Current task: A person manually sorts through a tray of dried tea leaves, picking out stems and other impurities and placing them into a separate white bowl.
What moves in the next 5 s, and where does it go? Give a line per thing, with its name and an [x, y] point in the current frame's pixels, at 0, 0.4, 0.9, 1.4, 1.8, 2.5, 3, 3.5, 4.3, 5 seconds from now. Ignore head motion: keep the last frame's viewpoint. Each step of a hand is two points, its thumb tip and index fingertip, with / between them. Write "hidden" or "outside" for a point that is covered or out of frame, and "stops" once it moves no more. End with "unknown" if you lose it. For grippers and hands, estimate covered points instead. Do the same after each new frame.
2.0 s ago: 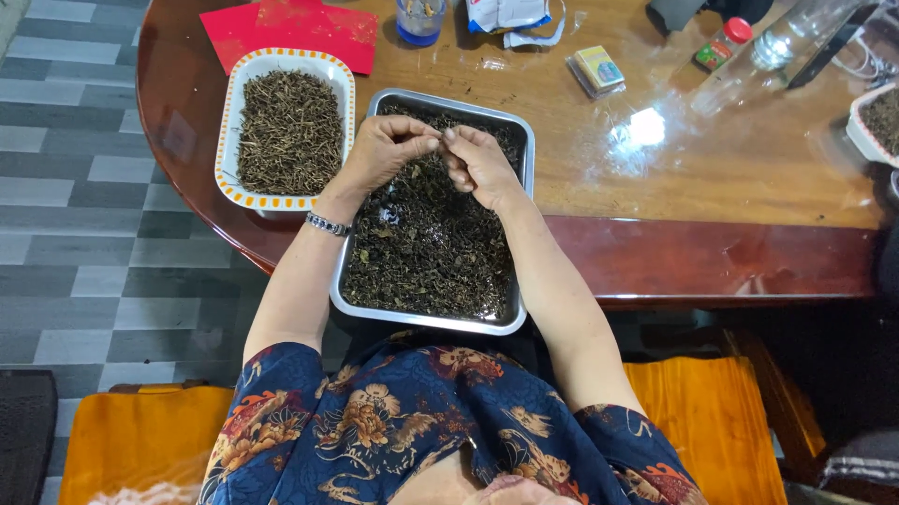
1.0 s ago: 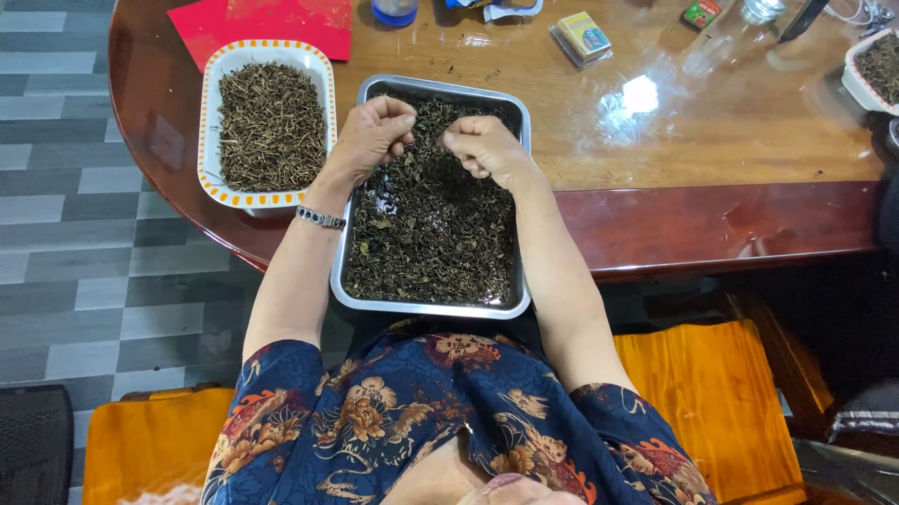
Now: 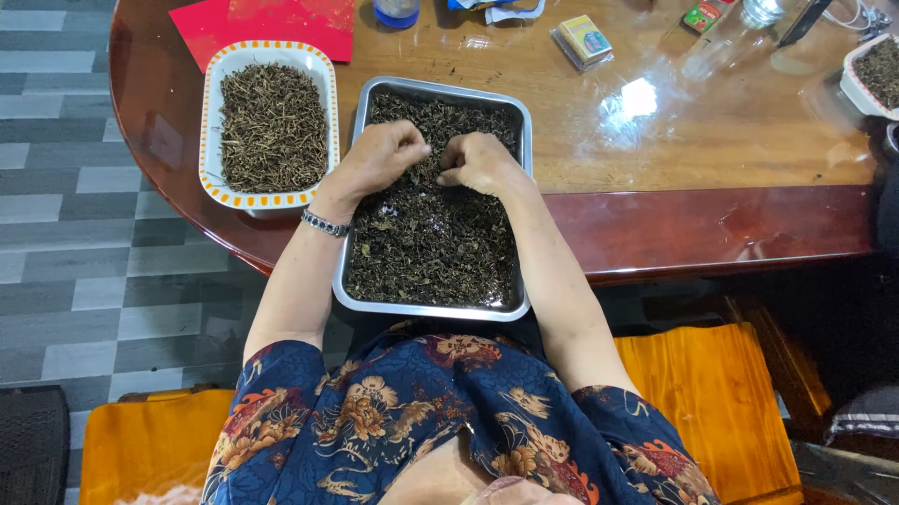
left hand: [427, 152]/[427, 150] [422, 117]/[416, 128] [410, 125]/[422, 121] [415, 122]/[423, 118] [418, 125]/[423, 120] [419, 131]/[423, 126] [421, 137]/[425, 130] [425, 144]/[430, 137] [414, 119]/[420, 113] [414, 154]/[405, 154]
right hand: [438, 181]/[440, 168] [452, 131]/[454, 136] [449, 144]/[447, 137] [447, 135]/[452, 138] [425, 169]/[422, 161] [424, 186]/[422, 175] [444, 138]/[442, 132] [448, 124]/[455, 129] [473, 117]/[471, 118] [455, 140]/[455, 136]

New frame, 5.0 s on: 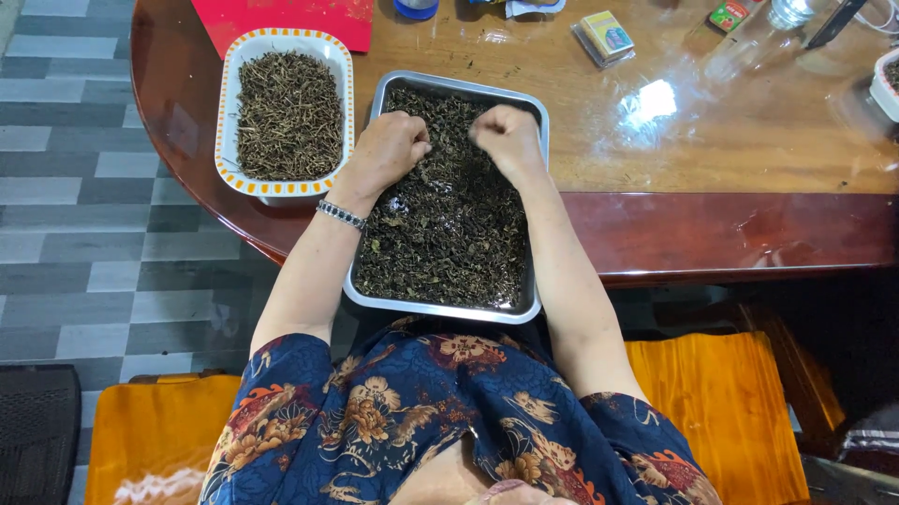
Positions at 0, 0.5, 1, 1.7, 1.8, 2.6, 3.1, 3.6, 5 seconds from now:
left hand: [428, 148]/[419, 148] [431, 113]/[425, 121] [411, 97]/[411, 103] [396, 122]/[393, 125] [399, 129]/[388, 129] [396, 129]/[391, 130] [417, 107]/[410, 110] [422, 117]/[417, 119] [436, 149]/[442, 143]
right hand: [471, 135]/[470, 130] [476, 116]/[484, 121] [476, 135]/[462, 128] [471, 119]/[468, 123] [473, 118]/[471, 122] [475, 143]/[468, 143] [464, 121]/[459, 119] [434, 158]/[429, 155] [466, 130]/[465, 123]

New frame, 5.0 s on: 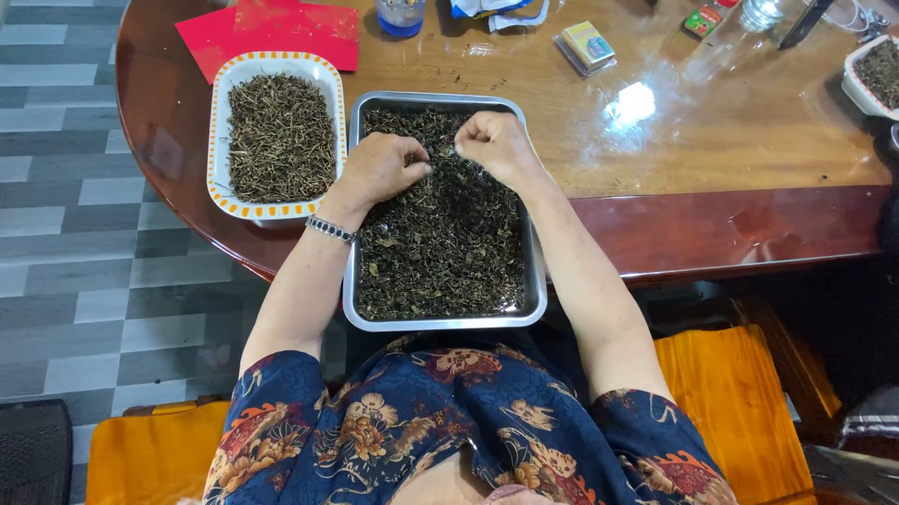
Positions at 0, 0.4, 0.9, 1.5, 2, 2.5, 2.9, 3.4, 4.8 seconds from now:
left hand: [426, 168]/[432, 162] [420, 166]/[426, 159] [429, 185]/[432, 175] [426, 160]/[431, 154] [424, 171]/[429, 156] [428, 182]/[430, 180] [422, 153]/[423, 147] [408, 127]/[410, 128] [407, 115]/[417, 139]
right hand: [454, 149]/[454, 143] [434, 197]/[427, 186] [453, 165]/[450, 160] [435, 206]/[436, 198] [451, 167]/[446, 169] [457, 162]/[454, 156] [422, 209]/[417, 201] [472, 146]/[466, 149] [422, 181]/[431, 176]

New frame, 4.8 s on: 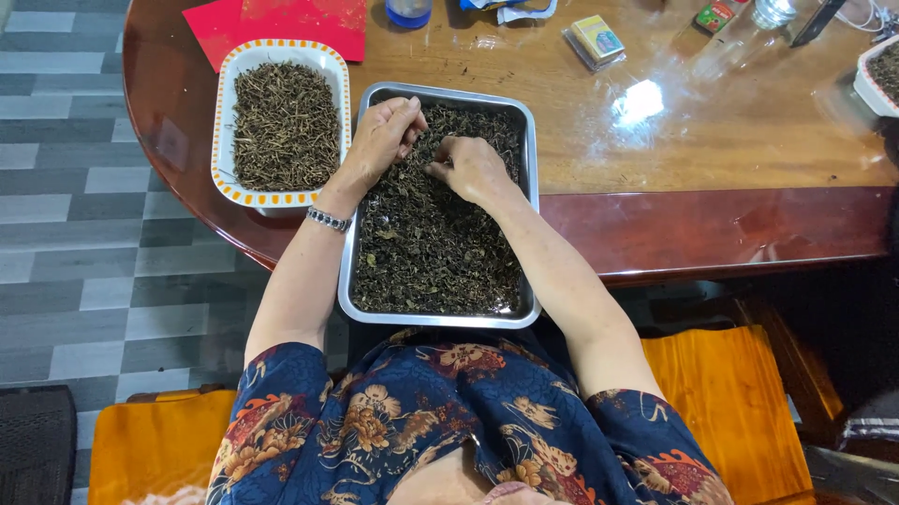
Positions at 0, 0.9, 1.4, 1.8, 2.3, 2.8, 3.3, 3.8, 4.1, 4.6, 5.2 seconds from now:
left hand: [415, 100]/[424, 125] [429, 118]/[428, 118] [429, 116]/[431, 117] [448, 146]/[450, 119] [451, 135]/[449, 130] [418, 107]/[413, 112] [337, 65]/[335, 85] [270, 75]/[267, 96] [323, 74]/[328, 61] [415, 139]/[418, 124] [426, 122]/[424, 104]
right hand: [428, 168]/[437, 164] [421, 161]/[428, 154] [442, 143]/[442, 144] [447, 142]/[455, 142] [451, 130]/[448, 142] [454, 128]/[444, 142] [438, 73]/[426, 88] [325, 20]/[316, 20] [458, 94]/[452, 107] [448, 232]/[460, 180] [460, 169]/[475, 124]

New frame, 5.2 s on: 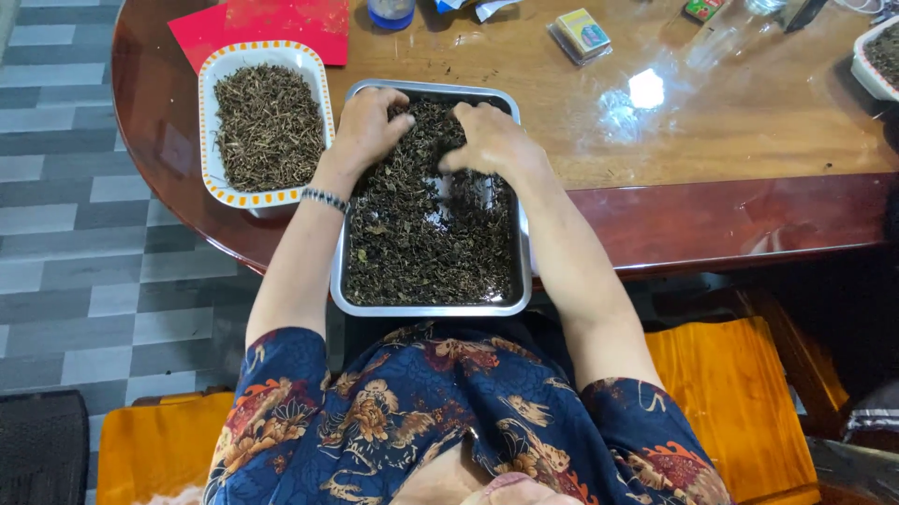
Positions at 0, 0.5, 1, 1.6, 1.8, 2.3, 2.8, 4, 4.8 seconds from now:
pile of dried tea leaves: [427, 210] [435, 201] [435, 204] [432, 205] [430, 205] [427, 203] [427, 199] [429, 198] [432, 185]
left hand: [411, 120]/[408, 102] [422, 207]/[424, 127] [402, 122]/[409, 104] [407, 141]/[404, 133] [407, 135]/[405, 134] [407, 133]/[403, 127] [405, 131]/[409, 119] [486, 173]/[504, 128] [218, 243]/[217, 237]
right hand: [443, 167]/[457, 121] [434, 202]/[450, 151] [447, 113]/[445, 107] [440, 129]/[443, 132] [443, 126]/[441, 120] [453, 274]/[448, 280] [472, 230]/[464, 222] [492, 257]/[503, 225] [531, 206]/[545, 180]

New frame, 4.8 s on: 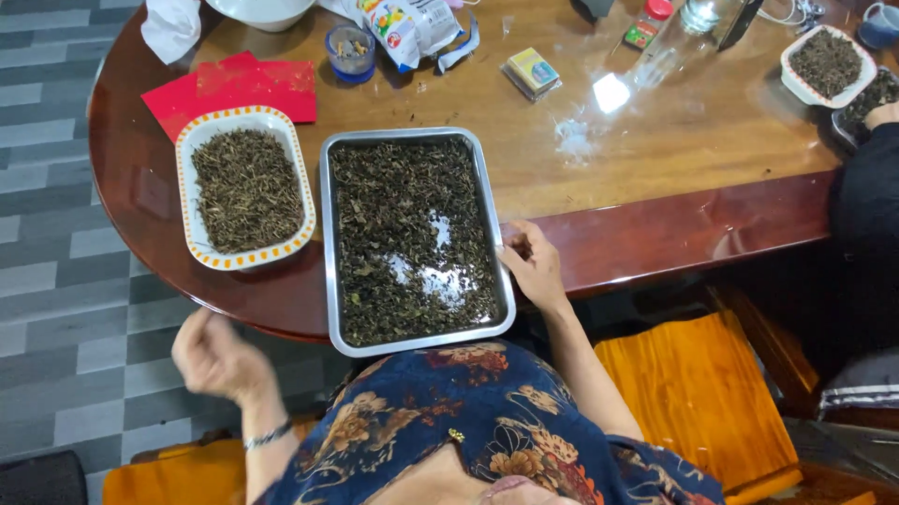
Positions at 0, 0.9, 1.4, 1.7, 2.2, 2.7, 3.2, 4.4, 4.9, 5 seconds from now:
pile of dried tea leaves: [414, 236] [414, 236] [414, 236] [414, 236] [406, 238] [406, 243] [416, 257] stops
left hand: [208, 317]/[207, 311] [318, 455]/[306, 438] [244, 339]/[243, 344] [290, 286]/[289, 274] [408, 182]/[399, 151] [404, 161]/[403, 154] [401, 162]/[398, 161] [411, 179]/[408, 172] [404, 178]/[399, 175] [400, 173]/[394, 172]
right hand: [499, 249]/[510, 224] [500, 251]/[505, 232] [467, 215]/[471, 183] [458, 212]/[456, 193] [417, 172]/[409, 152] [418, 154]/[417, 151] [418, 167]/[425, 168] [409, 181]/[415, 179] [410, 189]/[411, 173] [400, 204]/[402, 182]

